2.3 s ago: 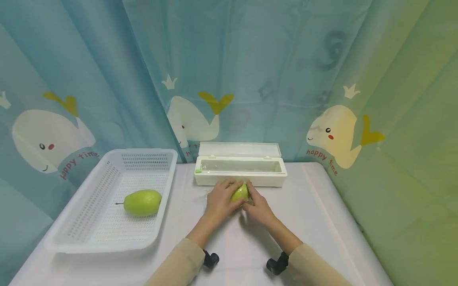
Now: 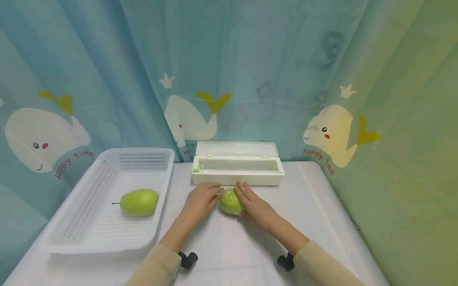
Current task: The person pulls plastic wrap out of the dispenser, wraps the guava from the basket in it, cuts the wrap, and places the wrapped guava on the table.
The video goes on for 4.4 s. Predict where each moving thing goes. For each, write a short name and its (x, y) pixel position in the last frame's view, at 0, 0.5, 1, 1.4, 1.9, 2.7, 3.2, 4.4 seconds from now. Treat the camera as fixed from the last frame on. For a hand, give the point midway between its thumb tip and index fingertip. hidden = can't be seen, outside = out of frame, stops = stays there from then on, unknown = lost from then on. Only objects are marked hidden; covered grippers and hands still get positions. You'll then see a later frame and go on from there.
green guava in plastic wrap: (232, 202) (235, 202) (239, 200) stops
left hand: (222, 192) (226, 200) (232, 203) (235, 199) (235, 201) (218, 179) (237, 181) (236, 183)

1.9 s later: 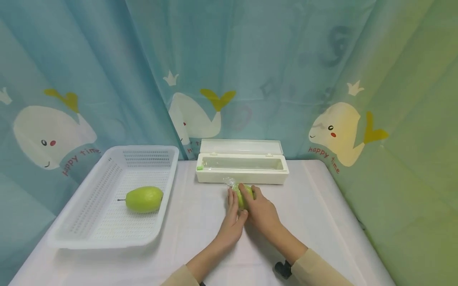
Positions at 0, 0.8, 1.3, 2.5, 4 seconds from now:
left hand: (239, 199) (222, 177) (241, 179) (240, 181) (244, 184)

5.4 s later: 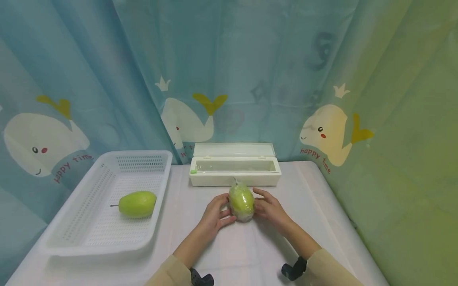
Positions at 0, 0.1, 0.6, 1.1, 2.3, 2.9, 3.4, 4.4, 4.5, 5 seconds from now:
green guava in plastic wrap: (241, 202) (242, 202) (256, 198) (277, 194) (306, 198) (309, 198) (310, 193) stops
left hand: (227, 197) (228, 197) (242, 192) (265, 189) (295, 192) (299, 195) (294, 197) (210, 164) stops
right hand: (254, 197) (255, 198) (268, 195) (288, 194) (317, 198) (320, 198) (321, 196) (269, 168) (265, 167) (256, 165)

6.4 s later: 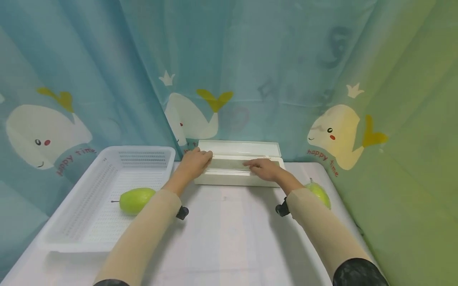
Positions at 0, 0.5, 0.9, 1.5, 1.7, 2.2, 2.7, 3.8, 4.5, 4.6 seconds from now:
clear plastic wrap sheet: (235, 165) (235, 165) (236, 164) (235, 165) (235, 165) (237, 164) (239, 165) (239, 163) (240, 158) (240, 157)
left hand: (208, 160) (209, 164) (208, 164) (205, 163) (205, 163) (204, 162) (203, 163) (202, 160) (203, 150) (202, 149)
right hand: (247, 166) (261, 170) (262, 165) (262, 172) (263, 169) (270, 166) (274, 169) (276, 154) (279, 151) (280, 150)

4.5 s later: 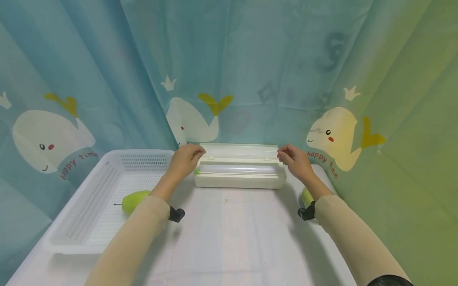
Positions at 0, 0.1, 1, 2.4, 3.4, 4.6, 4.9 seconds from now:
clear plastic wrap sheet: (240, 160) (240, 159) (240, 155) (241, 150) (242, 146) (243, 143) (244, 142)
left hand: (203, 153) (203, 152) (202, 147) (198, 136) (196, 131) (194, 126) (193, 123)
right hand: (279, 153) (279, 152) (281, 148) (286, 137) (289, 130) (296, 123) (298, 121)

